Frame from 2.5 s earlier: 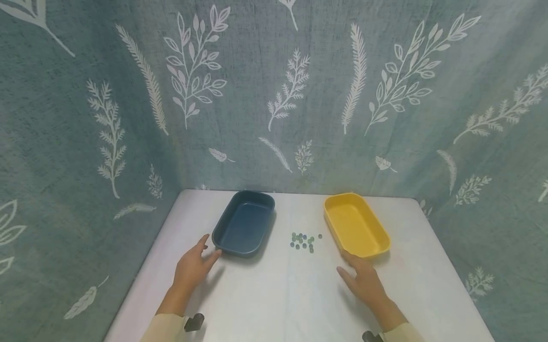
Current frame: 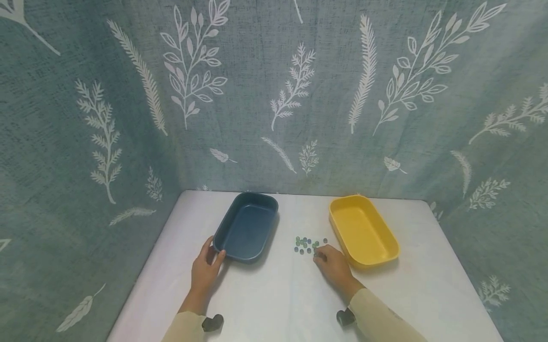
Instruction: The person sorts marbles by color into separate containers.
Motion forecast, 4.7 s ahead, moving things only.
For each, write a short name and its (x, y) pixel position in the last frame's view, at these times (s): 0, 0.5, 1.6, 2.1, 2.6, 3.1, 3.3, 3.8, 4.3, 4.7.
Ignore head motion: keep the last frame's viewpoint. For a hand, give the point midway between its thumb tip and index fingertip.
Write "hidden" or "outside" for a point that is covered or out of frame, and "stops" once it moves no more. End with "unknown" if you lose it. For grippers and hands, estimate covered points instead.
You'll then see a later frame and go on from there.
dark glass marble: (316, 255) (316, 254) (302, 243) (294, 242) (284, 239) (276, 236) (273, 236) (267, 235) (263, 234) (261, 233)
right hand: (308, 253) (307, 253) (294, 243) (285, 241) (276, 237) (270, 233) (267, 234) (262, 234) stops

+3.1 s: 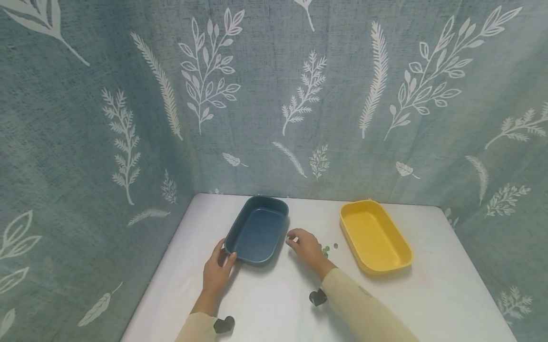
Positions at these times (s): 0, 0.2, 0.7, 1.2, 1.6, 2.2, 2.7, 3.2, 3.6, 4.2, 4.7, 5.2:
dark glass marble: (288, 238) (284, 239) (278, 238) (275, 236) (273, 234) hidden hidden (251, 252) stops
right hand: (280, 236) (278, 237) (272, 237) (270, 236) (269, 235) (269, 236) (272, 236) (287, 235) (302, 235) (313, 239) (319, 243) (318, 245)

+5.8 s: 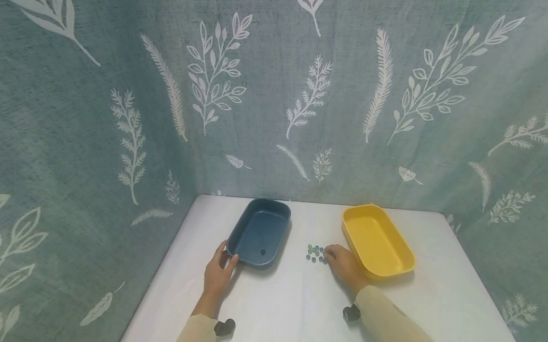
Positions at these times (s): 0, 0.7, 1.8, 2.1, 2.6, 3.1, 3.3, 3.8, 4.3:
green glass marble: (326, 253) (327, 254) (312, 247) (308, 247) (302, 247) (297, 247) (293, 247) (288, 251) (282, 252)
right hand: (318, 251) (317, 250) (303, 244) (299, 245) (292, 244) (285, 245) (281, 246) (273, 249) (269, 251)

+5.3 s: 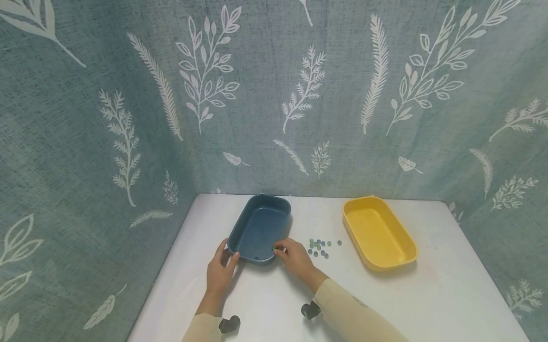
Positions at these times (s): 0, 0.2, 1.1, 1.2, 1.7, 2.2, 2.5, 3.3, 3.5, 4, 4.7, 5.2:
green glass marble: (275, 248) (276, 248) (254, 256) stops
right hand: (267, 248) (267, 248) (268, 249) (268, 249) (281, 248) (305, 245) (314, 243) (321, 242) stops

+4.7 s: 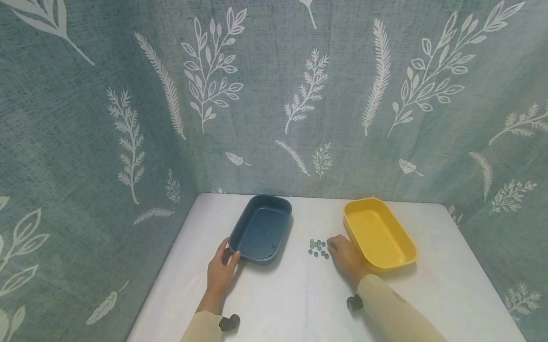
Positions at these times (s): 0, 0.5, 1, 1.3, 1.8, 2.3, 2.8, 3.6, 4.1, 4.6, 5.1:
green glass marble: (330, 244) (330, 245) (331, 245) (331, 244) (329, 243) (325, 243) (320, 242) (312, 240) (306, 240) (304, 240) (301, 241)
right hand: (321, 242) (321, 243) (322, 243) (322, 242) (320, 242) (317, 242) (312, 241) (304, 240) (299, 240) (296, 239) (293, 240)

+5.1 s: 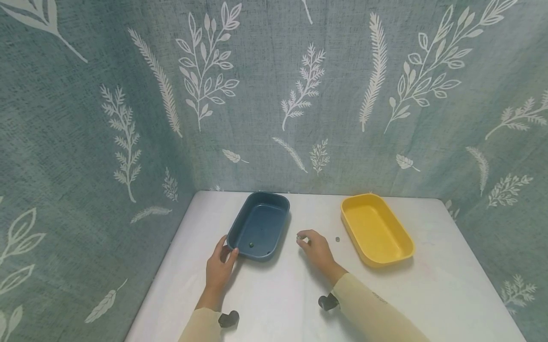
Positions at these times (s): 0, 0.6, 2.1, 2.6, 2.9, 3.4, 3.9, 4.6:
green glass marble: (299, 237) (292, 239) (277, 243) (274, 244) (272, 246) (272, 246) (269, 233) (269, 233)
right hand: (291, 236) (284, 238) (269, 243) stops

